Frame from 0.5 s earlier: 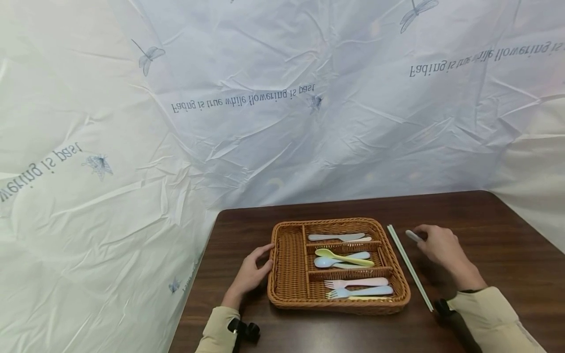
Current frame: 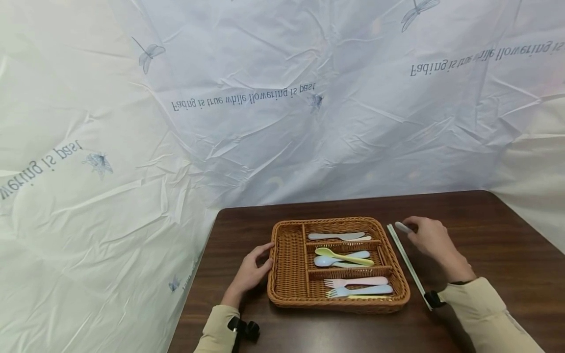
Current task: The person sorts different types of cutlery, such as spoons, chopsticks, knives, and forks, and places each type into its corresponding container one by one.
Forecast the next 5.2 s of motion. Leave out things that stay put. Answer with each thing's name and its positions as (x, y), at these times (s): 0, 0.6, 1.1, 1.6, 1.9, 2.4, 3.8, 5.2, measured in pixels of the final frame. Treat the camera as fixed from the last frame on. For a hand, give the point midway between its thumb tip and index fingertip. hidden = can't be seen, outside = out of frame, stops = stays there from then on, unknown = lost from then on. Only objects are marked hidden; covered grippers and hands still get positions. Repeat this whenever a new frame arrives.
pale grey plastic knife: (405, 228) (393, 222) (378, 217) (367, 215) (361, 213) (355, 213) (341, 237) (341, 237)
right hand: (411, 230) (399, 223) (384, 218) (372, 215) (365, 213) (357, 211) (356, 211) (394, 219)

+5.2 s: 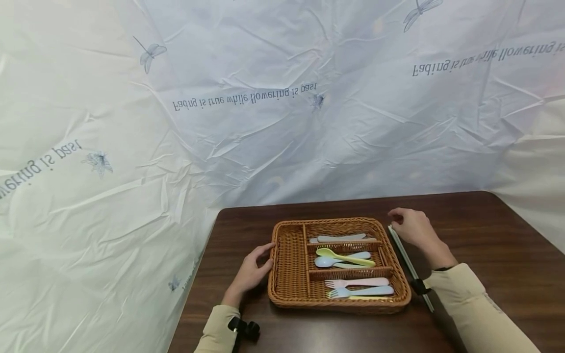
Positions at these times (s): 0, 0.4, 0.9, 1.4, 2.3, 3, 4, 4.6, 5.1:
pale green chopstick: (412, 268) (412, 268) (412, 268) (412, 268) (411, 266) (413, 266) (413, 263) (413, 253) (407, 245)
right hand: (395, 220) (397, 224) (399, 229) (402, 234) (403, 240) (402, 241) (404, 239) (406, 227) (400, 217)

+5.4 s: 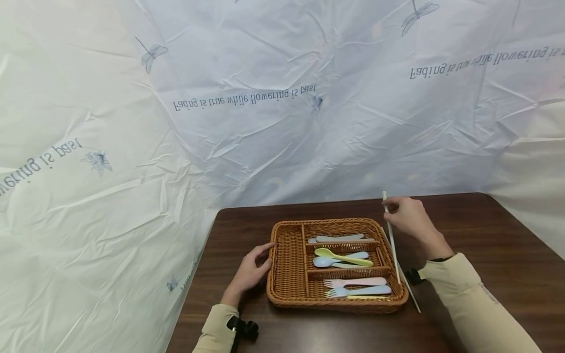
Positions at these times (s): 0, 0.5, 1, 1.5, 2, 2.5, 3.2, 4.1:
pale green chopstick: (392, 238) (366, 233) (345, 232) (322, 234) (306, 238) (302, 249) (297, 257) (297, 257)
right hand: (388, 210) (361, 205) (340, 205) (318, 207) (302, 212) (298, 223) (302, 225) (335, 214)

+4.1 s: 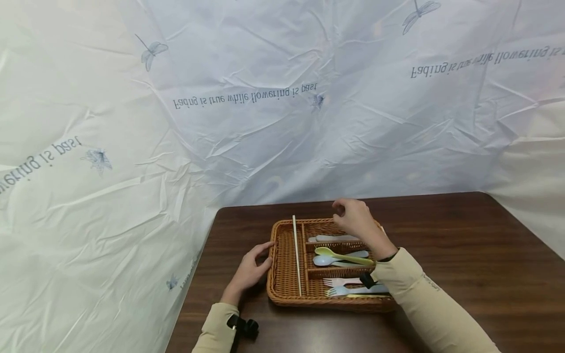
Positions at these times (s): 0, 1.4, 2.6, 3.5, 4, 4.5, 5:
pale green chopstick: (382, 227) (382, 227) (382, 227) (402, 268) (405, 267) (408, 268) (411, 260)
right hand: (335, 213) (390, 217) (397, 236) (395, 244) (397, 247) (398, 247) (404, 239)

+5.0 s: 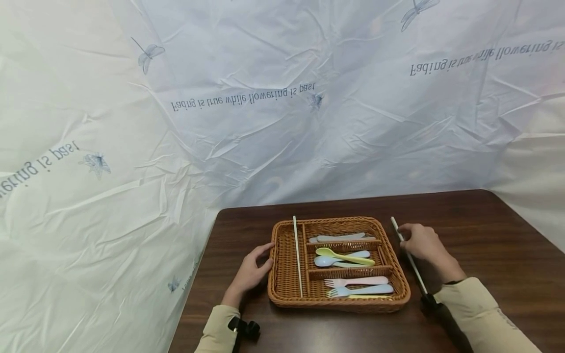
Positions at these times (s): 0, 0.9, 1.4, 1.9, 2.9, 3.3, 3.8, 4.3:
pale green chopstick: (411, 260) (405, 242) (386, 234) (366, 232) (325, 234) (312, 234) (299, 235) hidden
right hand: (405, 239) (397, 220) (380, 212) (359, 208) (316, 208) (305, 211) (292, 211) unknown

